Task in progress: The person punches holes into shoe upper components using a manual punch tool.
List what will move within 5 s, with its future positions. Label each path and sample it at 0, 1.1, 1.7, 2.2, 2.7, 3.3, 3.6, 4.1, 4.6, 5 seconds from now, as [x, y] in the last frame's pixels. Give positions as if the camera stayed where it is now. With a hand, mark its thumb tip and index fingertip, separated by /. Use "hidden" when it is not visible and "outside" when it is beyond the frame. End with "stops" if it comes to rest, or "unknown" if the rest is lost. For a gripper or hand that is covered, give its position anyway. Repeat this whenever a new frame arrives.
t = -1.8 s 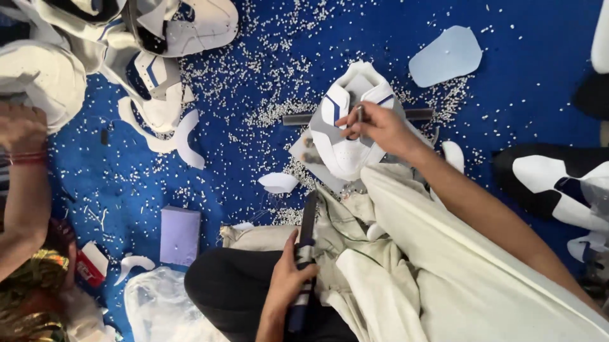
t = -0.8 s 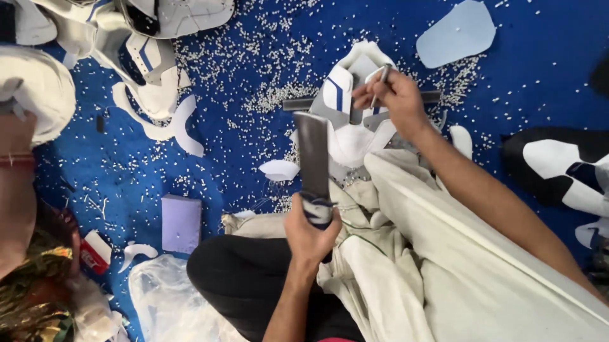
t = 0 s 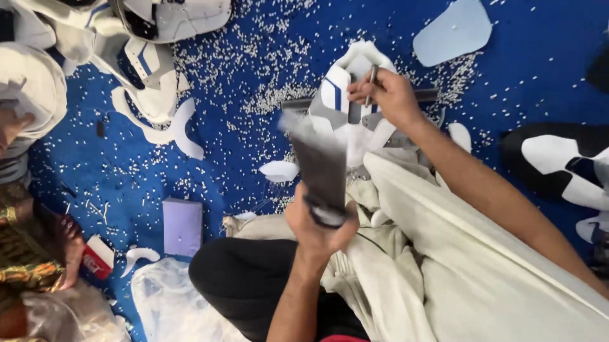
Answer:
thin metal hole punch: [371, 84] hidden [382, 65] [338, 101] [340, 93] [339, 92] [343, 77] [341, 68] [343, 63] [420, 52]
flat metal striking bar with wrapped handle: [319, 173] [352, 132] [331, 153] [269, 321] [268, 214] [289, 249] [307, 164] [276, 213] [269, 279] [307, 222]
left hand: [352, 200]/[327, 190] [353, 177]/[333, 169] [344, 187]/[323, 179] [332, 268]/[287, 254] [327, 218]/[301, 208] [329, 203]/[303, 199] [334, 198]/[311, 190] [329, 198]/[303, 196] [328, 203]/[302, 194] [301, 242]/[283, 230]
right hand: [364, 84]/[359, 87] [369, 81]/[357, 76] [376, 61]/[372, 64] [331, 108]/[329, 107] [336, 92]/[334, 97] [337, 95]/[332, 97] [339, 77]/[332, 79] [338, 62]/[335, 68] [338, 58]/[337, 66] [424, 40]/[410, 46]

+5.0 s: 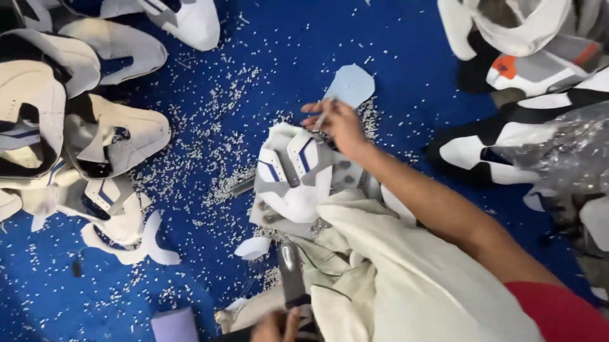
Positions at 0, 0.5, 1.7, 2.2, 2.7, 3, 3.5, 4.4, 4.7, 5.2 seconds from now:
thin metal hole punch: [324, 115] hidden hidden hidden [295, 169] [296, 180] [297, 157] [290, 159] [294, 160] [289, 143]
flat metal striking bar with wrapped handle: [294, 285] [301, 286] [301, 286] [301, 286] [305, 303] [271, 275] [291, 241] [264, 299] [286, 226] [270, 233]
white and grey shoe upper with blue stripes: [294, 174] [112, 56] hidden hidden hidden hidden hidden hidden hidden hidden
white and grey shoe upper with blue stripes: [519, 24] [519, 24] [289, 169] [288, 168] [289, 177] stops
left hand: [293, 307]/[275, 302] [175, 153]/[166, 154] [275, 195]/[275, 177] [316, 229]/[307, 208] [319, 304]/[284, 283] [300, 307]/[247, 272] [312, 266]/[294, 263] [306, 270]/[271, 267] [310, 250]/[293, 250] [305, 256]/[287, 252]
right hand: [323, 106]/[315, 114] [491, 68]/[509, 42] [313, 161]/[290, 149] [318, 168]/[311, 166] [294, 175]/[292, 178] [297, 184]/[295, 187] [294, 170]/[295, 174] [288, 161]/[286, 165] [291, 167]/[284, 167] [288, 143]/[284, 151]

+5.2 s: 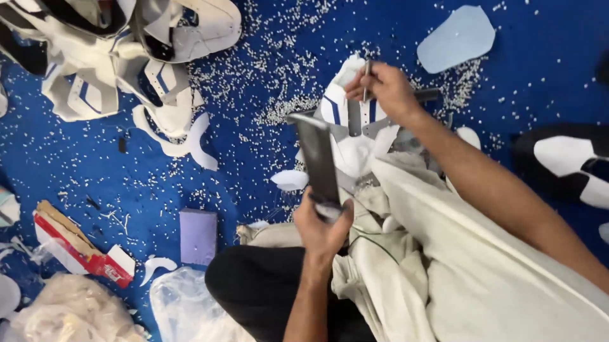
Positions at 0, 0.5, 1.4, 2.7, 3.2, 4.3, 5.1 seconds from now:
thin metal hole punch: [366, 80] [372, 72] [338, 117] [336, 119] hidden [408, 54] hidden
flat metal striking bar with wrapped handle: [320, 169] [327, 165] [267, 236] [316, 209] [325, 160] [328, 240] [327, 236]
left hand: [351, 203]/[332, 194] [352, 202]/[334, 192] [329, 247]/[302, 242] [338, 213]/[316, 206] [338, 195]/[322, 189] [331, 253]/[313, 249] [291, 148]/[289, 138]
right hand: [365, 80]/[358, 87] [372, 70]/[365, 76] [333, 123]/[328, 124] [334, 116]/[330, 114] [332, 111]/[328, 109] [402, 49]/[394, 55] unknown

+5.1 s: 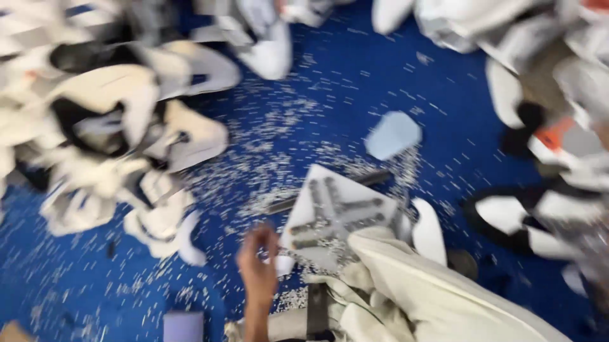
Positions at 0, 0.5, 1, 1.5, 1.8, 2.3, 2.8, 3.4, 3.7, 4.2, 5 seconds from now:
thin metal hole punch: hidden hidden [377, 213] [369, 202] [365, 195] [358, 186] [334, 203] [333, 216] [340, 208] [331, 201] [337, 189]
flat metal striking bar with wrapped handle: [319, 318] [319, 318] [319, 318] [319, 318] [319, 318] [319, 318] [319, 335] outside [320, 261] outside [308, 253]
white and grey shoe upper with blue stripes: hidden hidden [298, 241] [301, 165] [324, 209] [318, 207] [322, 209] stops
left hand: [268, 239]/[266, 230] [301, 277]/[295, 270] [284, 269]/[275, 251] [286, 189]/[289, 173] [323, 261]/[329, 238] [338, 279]/[336, 253] outside/[302, 319] outside/[301, 314] [340, 293]/[322, 291] outside/[295, 328] [337, 286]/[317, 282]

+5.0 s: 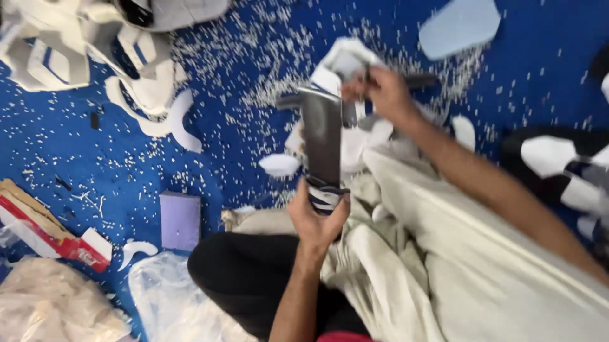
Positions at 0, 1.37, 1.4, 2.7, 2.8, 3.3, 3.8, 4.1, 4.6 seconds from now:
thin metal hole punch: [366, 84] hidden hidden [334, 100] [329, 110] [330, 98] [330, 85] [331, 78] [331, 70]
flat metal striking bar with wrapped handle: [323, 154] [340, 124] [339, 126] [261, 296] [301, 223] [318, 152] [310, 151] [292, 223] [261, 282]
left hand: [347, 194]/[324, 186] [351, 169]/[329, 157] [349, 170]/[329, 159] [324, 252]/[286, 233] [330, 213]/[308, 206] [331, 192]/[311, 182] [330, 185]/[311, 177] [330, 195]/[304, 179] [327, 210]/[298, 192]
right hand: [355, 88]/[351, 89] [359, 76]/[352, 72] [360, 73]/[354, 71] [329, 105]/[324, 106] [331, 114]/[322, 112] [329, 112]/[324, 107] [332, 97]/[324, 95] [329, 83]/[322, 79] [325, 74]/[322, 70]

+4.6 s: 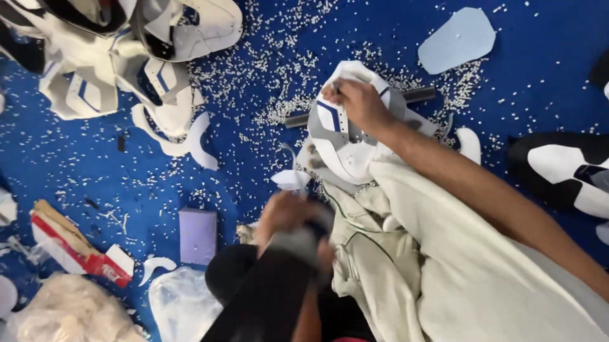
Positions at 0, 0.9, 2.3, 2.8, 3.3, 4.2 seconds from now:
thin metal hole punch: [336, 90] [437, 87] hidden hidden hidden [381, 112]
flat metal striking bar with wrapped handle: [276, 285] [320, 246] [320, 246] [320, 246] [320, 246] [326, 238]
white and grey shoe upper with blue stripes: [352, 123] outside hidden hidden hidden hidden
white and grey shoe upper with blue stripes and orange heel: hidden hidden outside [322, 133] [375, 60] [369, 116]
left hand: [336, 218]/[309, 203] [223, 38]/[217, 23] [317, 141]/[304, 128] [308, 138]/[304, 130] [341, 97]/[354, 74] [341, 240]/[322, 208]
right hand: [331, 95]/[328, 91] [421, 87]/[414, 82] outside [385, 155]/[379, 143] [399, 61]/[395, 34] [376, 120]/[375, 121]

